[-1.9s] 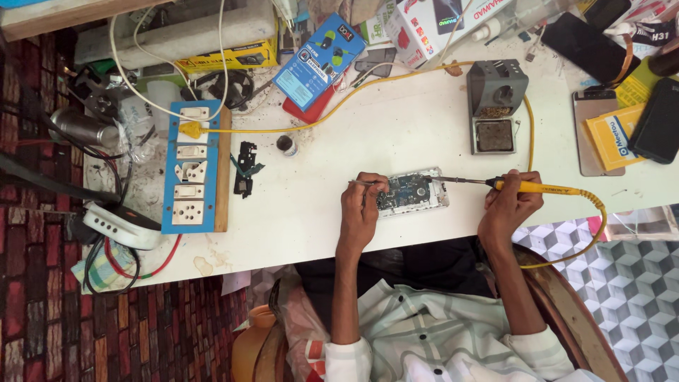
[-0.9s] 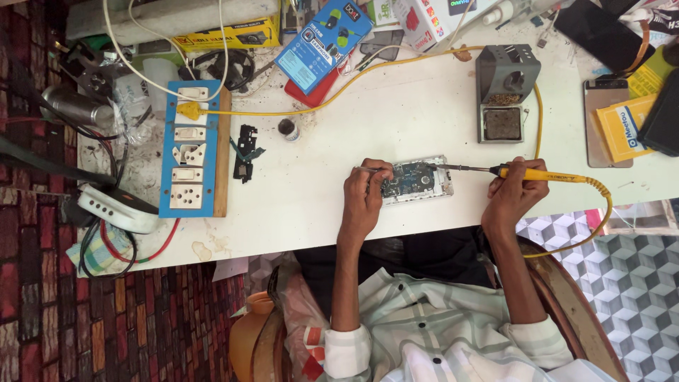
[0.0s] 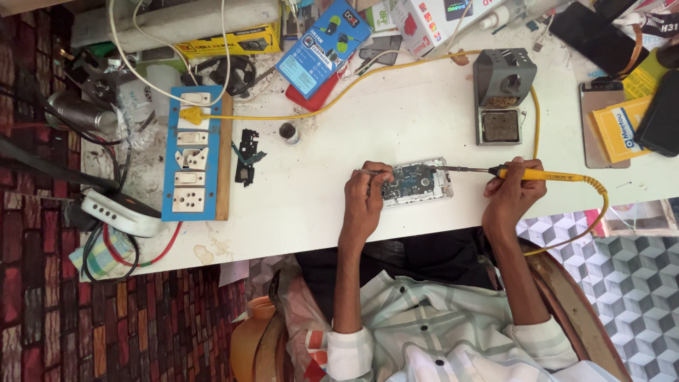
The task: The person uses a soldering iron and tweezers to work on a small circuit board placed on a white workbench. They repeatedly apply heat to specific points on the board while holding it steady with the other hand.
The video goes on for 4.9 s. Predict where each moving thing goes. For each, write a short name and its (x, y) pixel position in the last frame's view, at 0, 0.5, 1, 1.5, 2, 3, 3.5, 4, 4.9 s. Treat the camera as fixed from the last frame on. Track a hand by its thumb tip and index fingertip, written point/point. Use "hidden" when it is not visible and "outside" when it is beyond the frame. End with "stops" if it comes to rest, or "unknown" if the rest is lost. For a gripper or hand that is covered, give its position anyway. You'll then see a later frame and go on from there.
yellow soldering iron: (516, 174) (510, 171) (511, 173) (507, 183) (500, 199) (504, 183) (506, 185) (510, 182) (504, 180)
right hand: (519, 157)/(512, 171) (515, 154)/(505, 168) (515, 158)/(509, 170) (511, 169)/(510, 179) (501, 184)/(500, 191) (510, 169)/(505, 176) (511, 170)/(508, 178) (512, 168)/(509, 178) (506, 168)/(500, 175)

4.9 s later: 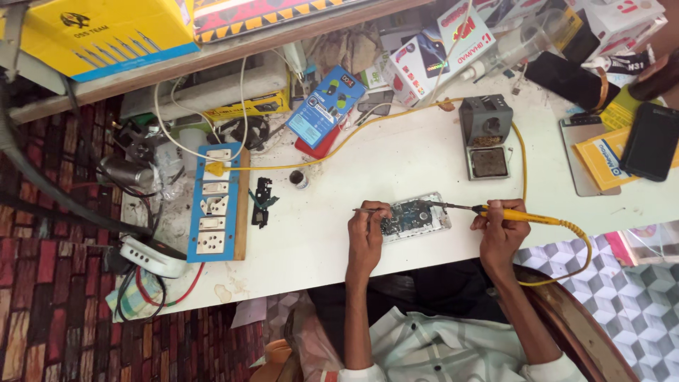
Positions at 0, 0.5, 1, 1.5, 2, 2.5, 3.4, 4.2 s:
yellow soldering iron: (496, 212) (496, 212) (502, 215) (501, 216) (498, 216) (491, 224) (488, 234) (487, 232)
right hand: (496, 201)/(492, 207) (495, 201)/(492, 209) (504, 202)/(499, 210) (505, 203)/(499, 212) (500, 203)/(496, 211) (488, 214)/(490, 218) (484, 222)/(489, 229) (482, 220)/(486, 225)

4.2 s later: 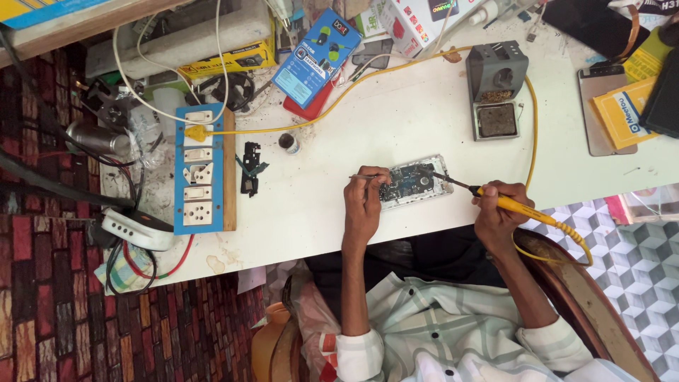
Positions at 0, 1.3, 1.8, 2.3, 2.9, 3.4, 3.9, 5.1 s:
yellow soldering iron: (492, 197) (483, 210) (479, 215) (473, 222) (509, 177) (505, 181) (491, 194) (486, 199)
right hand: (489, 185)/(492, 190) (478, 198)/(486, 199) (473, 202)/(481, 203) (464, 203)/(468, 213) (508, 176)/(511, 171) (510, 167)/(507, 175) (491, 182)/(490, 186) (481, 185)/(484, 193)

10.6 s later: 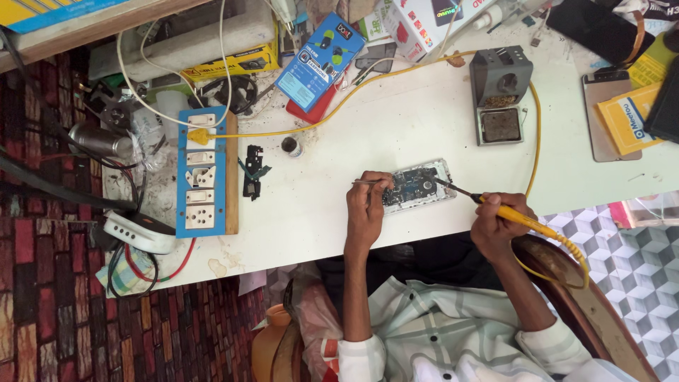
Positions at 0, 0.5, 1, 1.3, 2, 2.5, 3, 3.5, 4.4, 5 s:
yellow soldering iron: (494, 206) (495, 205) (494, 203) (493, 204) (494, 206) (493, 204) (479, 218) (506, 198) (517, 177) (513, 176)
right hand: (492, 195)/(494, 200) (493, 192)/(492, 199) (490, 189)/(490, 196) (488, 190)/(488, 196) (491, 195)/(494, 201) (489, 192)/(490, 197) (472, 203)/(479, 209) (508, 185)/(504, 191) (518, 162)/(507, 174) (513, 161)/(502, 170)

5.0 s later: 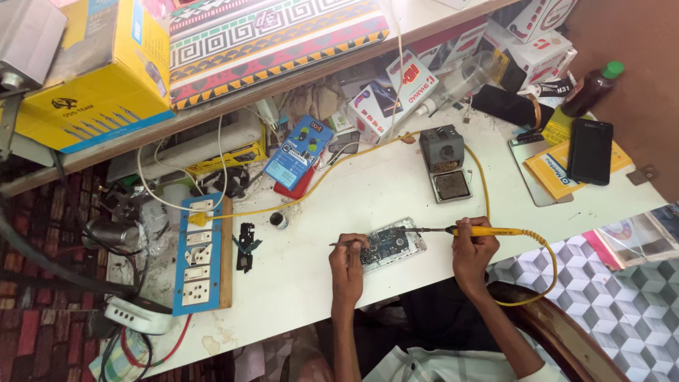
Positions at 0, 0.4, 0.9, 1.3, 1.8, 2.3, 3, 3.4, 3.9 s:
yellow soldering iron: (467, 230) (467, 229) (468, 229) (468, 228) (471, 230) (469, 228) (463, 241) (458, 245) (472, 232)
right hand: (464, 218)/(458, 227) (463, 217)/(457, 226) (465, 216)/(459, 225) (466, 216)/(460, 226) (472, 218)/(464, 226) (467, 218)/(462, 225) (456, 233)/(458, 236) (452, 235)/(456, 241) (471, 222)/(471, 226)

